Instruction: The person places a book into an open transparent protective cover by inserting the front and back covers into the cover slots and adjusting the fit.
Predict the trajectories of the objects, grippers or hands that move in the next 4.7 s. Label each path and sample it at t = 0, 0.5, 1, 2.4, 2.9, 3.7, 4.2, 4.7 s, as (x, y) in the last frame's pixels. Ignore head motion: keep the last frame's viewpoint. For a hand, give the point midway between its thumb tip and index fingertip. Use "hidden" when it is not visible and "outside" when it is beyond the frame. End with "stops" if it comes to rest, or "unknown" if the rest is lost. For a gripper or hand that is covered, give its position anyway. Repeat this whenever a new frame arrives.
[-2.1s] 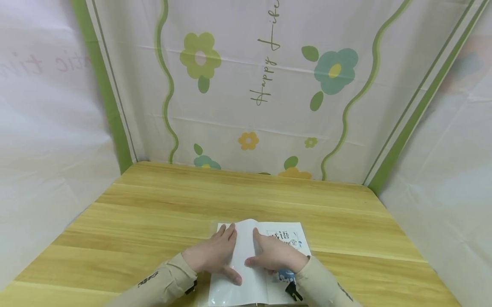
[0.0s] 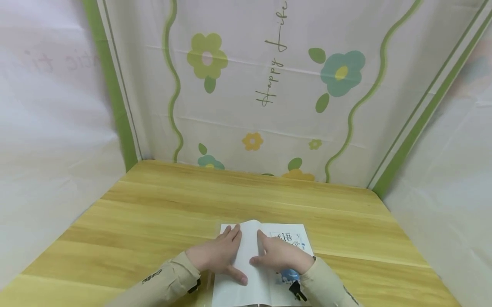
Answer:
transparent plastic book cover: (211, 294) (211, 294) (211, 294) (212, 294) (212, 295) (213, 295) (214, 295) (227, 296)

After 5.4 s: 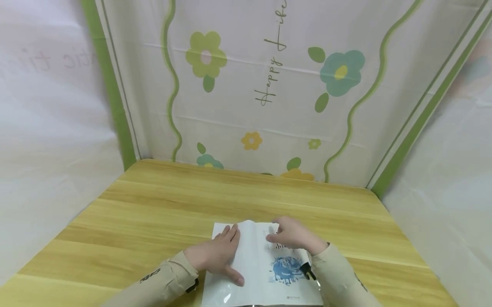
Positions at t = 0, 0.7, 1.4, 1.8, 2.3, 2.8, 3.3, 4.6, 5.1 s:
right hand: (267, 235) (284, 227) (286, 235) (286, 234) (286, 236) (286, 236) (288, 234) (285, 231) (287, 240)

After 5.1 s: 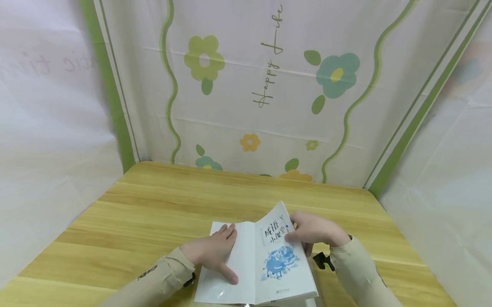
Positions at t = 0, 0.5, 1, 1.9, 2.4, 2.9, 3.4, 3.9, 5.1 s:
left hand: (237, 258) (236, 255) (257, 234) (269, 224) (268, 223) (263, 221) (241, 215) (225, 219) (212, 230)
right hand: (285, 239) (282, 242) (279, 241) (274, 240) (287, 215) (285, 253) (287, 261) stops

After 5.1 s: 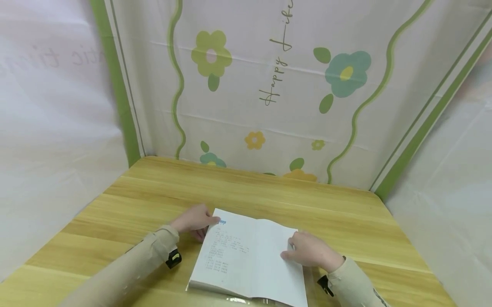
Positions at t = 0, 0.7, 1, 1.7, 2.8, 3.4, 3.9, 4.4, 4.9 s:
left hand: (215, 228) (214, 229) (213, 231) (250, 243) (268, 250) (275, 247) (273, 248) (271, 242) (272, 234)
right hand: (289, 259) (289, 258) (288, 258) (285, 252) (284, 233) (283, 234) (279, 231) stops

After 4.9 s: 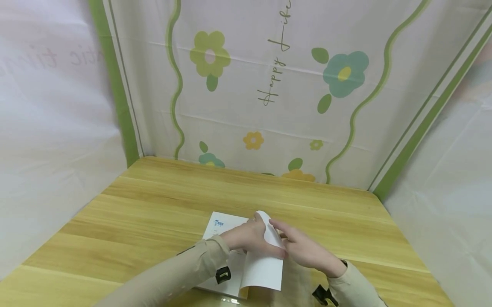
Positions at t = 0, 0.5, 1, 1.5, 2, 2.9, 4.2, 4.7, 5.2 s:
transparent plastic book cover: (284, 283) (284, 283) (284, 283) (281, 272) (278, 270) (277, 269) hidden (277, 268) (276, 267)
left hand: (270, 233) (265, 233) (258, 230) (257, 229) (258, 229) (262, 244) (270, 247) (261, 250) (259, 251)
right hand: (275, 233) (272, 231) (280, 229) (278, 249) (272, 258) (275, 261) unknown

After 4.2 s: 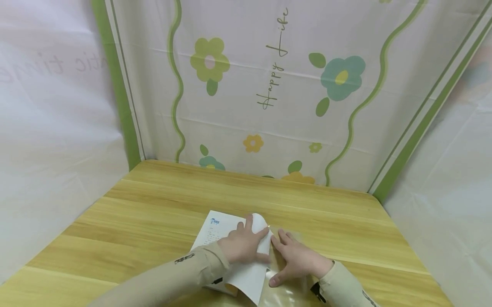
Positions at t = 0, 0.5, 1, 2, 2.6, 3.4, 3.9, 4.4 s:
white paperback book: (236, 255) (236, 254) (235, 253) (235, 252) (234, 250) (231, 248) stops
left hand: (268, 248) (260, 251) (258, 252) (257, 250) (257, 248) (254, 246) (256, 247) (258, 247)

